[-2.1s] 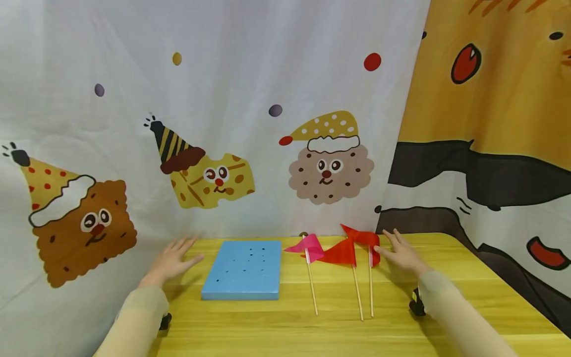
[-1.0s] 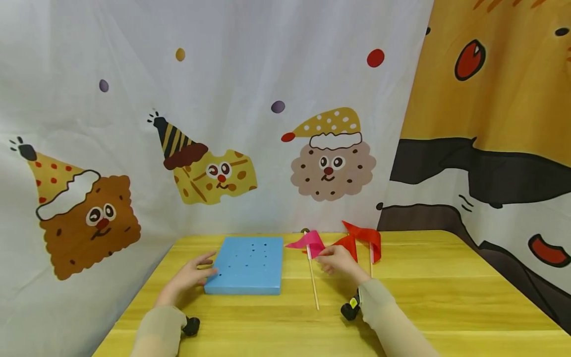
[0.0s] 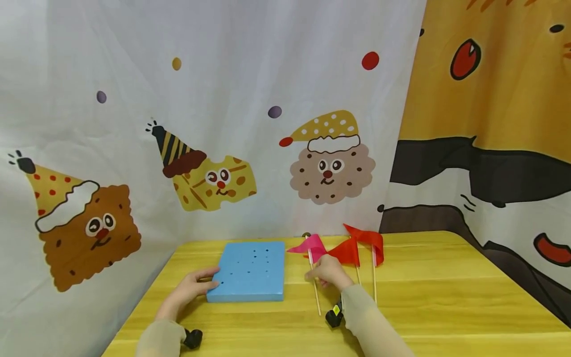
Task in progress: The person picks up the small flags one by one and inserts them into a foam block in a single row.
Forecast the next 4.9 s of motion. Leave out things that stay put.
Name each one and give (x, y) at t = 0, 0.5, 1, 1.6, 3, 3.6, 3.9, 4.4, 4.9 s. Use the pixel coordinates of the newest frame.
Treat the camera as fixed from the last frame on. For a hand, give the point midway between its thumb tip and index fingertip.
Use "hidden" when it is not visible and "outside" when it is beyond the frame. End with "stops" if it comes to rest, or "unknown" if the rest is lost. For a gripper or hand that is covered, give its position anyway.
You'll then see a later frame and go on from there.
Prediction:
pink flag on a wooden stick: (311, 267) (311, 266) (313, 264) (315, 251) (282, 216) (263, 199) (252, 196) (245, 198) (240, 207)
right hand: (314, 278) (316, 280) (318, 277) (318, 261) (284, 230) (265, 218) (254, 214) (245, 216) (239, 223)

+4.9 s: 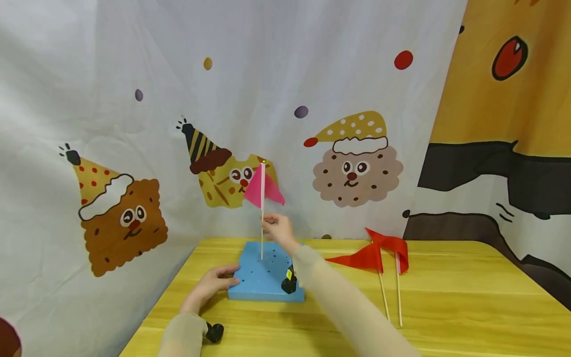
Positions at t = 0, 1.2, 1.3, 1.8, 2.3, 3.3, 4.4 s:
pink flag on a wooden stick: (262, 205) (256, 211) (256, 212) (254, 219) stops
right hand: (261, 221) (256, 226) (255, 227) (255, 233) (256, 234) (353, 247) (390, 284)

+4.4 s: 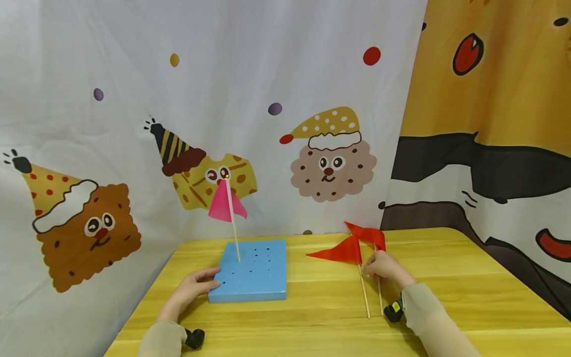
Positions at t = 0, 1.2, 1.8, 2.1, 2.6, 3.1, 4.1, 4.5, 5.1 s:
red flag on a wooden stick: (360, 266) (356, 268) (357, 265) (356, 262) (356, 250) (345, 226) (292, 206) (276, 200) (261, 198)
right hand: (368, 274) (364, 281) (364, 274) (361, 270) (358, 254) (349, 238) (299, 230) (281, 224) (263, 222)

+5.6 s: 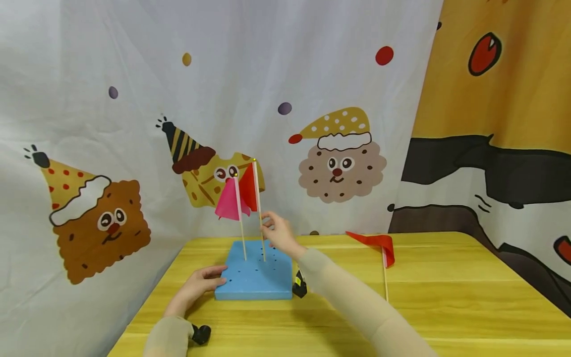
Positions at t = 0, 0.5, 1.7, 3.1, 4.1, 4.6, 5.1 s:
right hand: (260, 223) (258, 223) (257, 230) (344, 232) (391, 276) (390, 280) (392, 282)

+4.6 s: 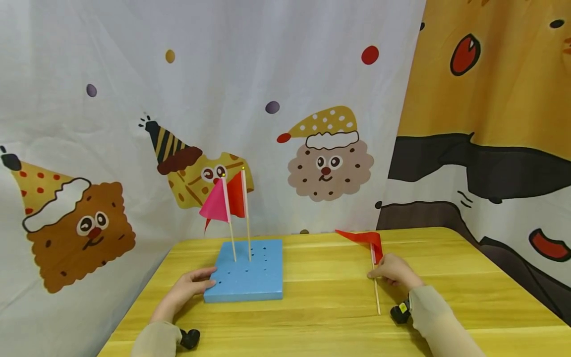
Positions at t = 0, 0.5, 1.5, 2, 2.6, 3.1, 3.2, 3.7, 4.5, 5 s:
red flag on a wooden stick: (373, 261) (374, 264) (367, 239) (362, 223) (350, 217) (338, 214) (334, 213) (311, 207) (279, 203) (267, 198)
right hand: (378, 276) (381, 278) (370, 252) (366, 238) (353, 238) (339, 234) (335, 233) (313, 230) (282, 224) (269, 219)

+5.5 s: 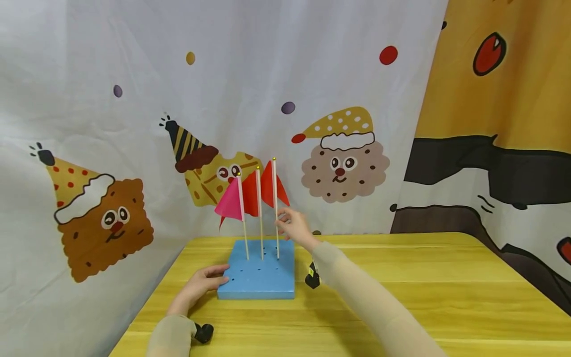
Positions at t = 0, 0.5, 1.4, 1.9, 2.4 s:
right hand: (276, 220) (275, 223) (276, 226) (276, 226) (303, 226)

